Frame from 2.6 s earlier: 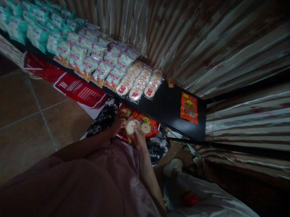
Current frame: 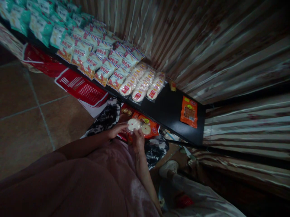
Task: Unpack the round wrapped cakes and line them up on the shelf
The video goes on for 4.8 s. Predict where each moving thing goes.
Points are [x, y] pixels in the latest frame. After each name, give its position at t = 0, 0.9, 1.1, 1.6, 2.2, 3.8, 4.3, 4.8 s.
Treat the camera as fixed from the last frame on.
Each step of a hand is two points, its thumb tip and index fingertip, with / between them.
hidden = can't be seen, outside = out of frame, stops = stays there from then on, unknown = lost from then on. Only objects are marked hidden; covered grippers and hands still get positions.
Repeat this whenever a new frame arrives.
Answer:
round wrapped cake with red label: [134, 125] [133, 124] [131, 121] [130, 122] [129, 121] [135, 129] [140, 124] [147, 115]
left hand: [129, 125]/[130, 127] [129, 125]/[129, 124] [128, 123]/[130, 124] [125, 119]/[129, 124] [126, 120]/[127, 124] [133, 125]/[131, 123] [132, 124]/[133, 124] [137, 119]/[141, 119]

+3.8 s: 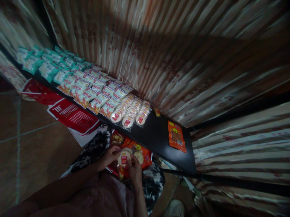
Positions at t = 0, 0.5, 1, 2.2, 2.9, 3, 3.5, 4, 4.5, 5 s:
round wrapped cake with red label: [124, 159] [130, 152] [136, 142] [138, 128] [141, 125] [141, 125] [141, 123] stops
left hand: [122, 154]/[120, 151] [122, 152]/[123, 152] [126, 147]/[130, 146] [131, 135]/[135, 133] [135, 133]/[140, 131] [136, 132]/[141, 130] [136, 130]/[140, 127] [134, 131]/[139, 128] [127, 127]/[129, 123] [125, 125]/[130, 122]

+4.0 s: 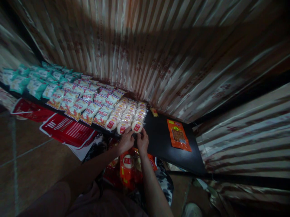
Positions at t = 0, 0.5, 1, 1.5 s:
left hand: [131, 138]/[136, 133] [123, 134]/[125, 129] [121, 132]/[126, 128] [122, 135]/[127, 130]

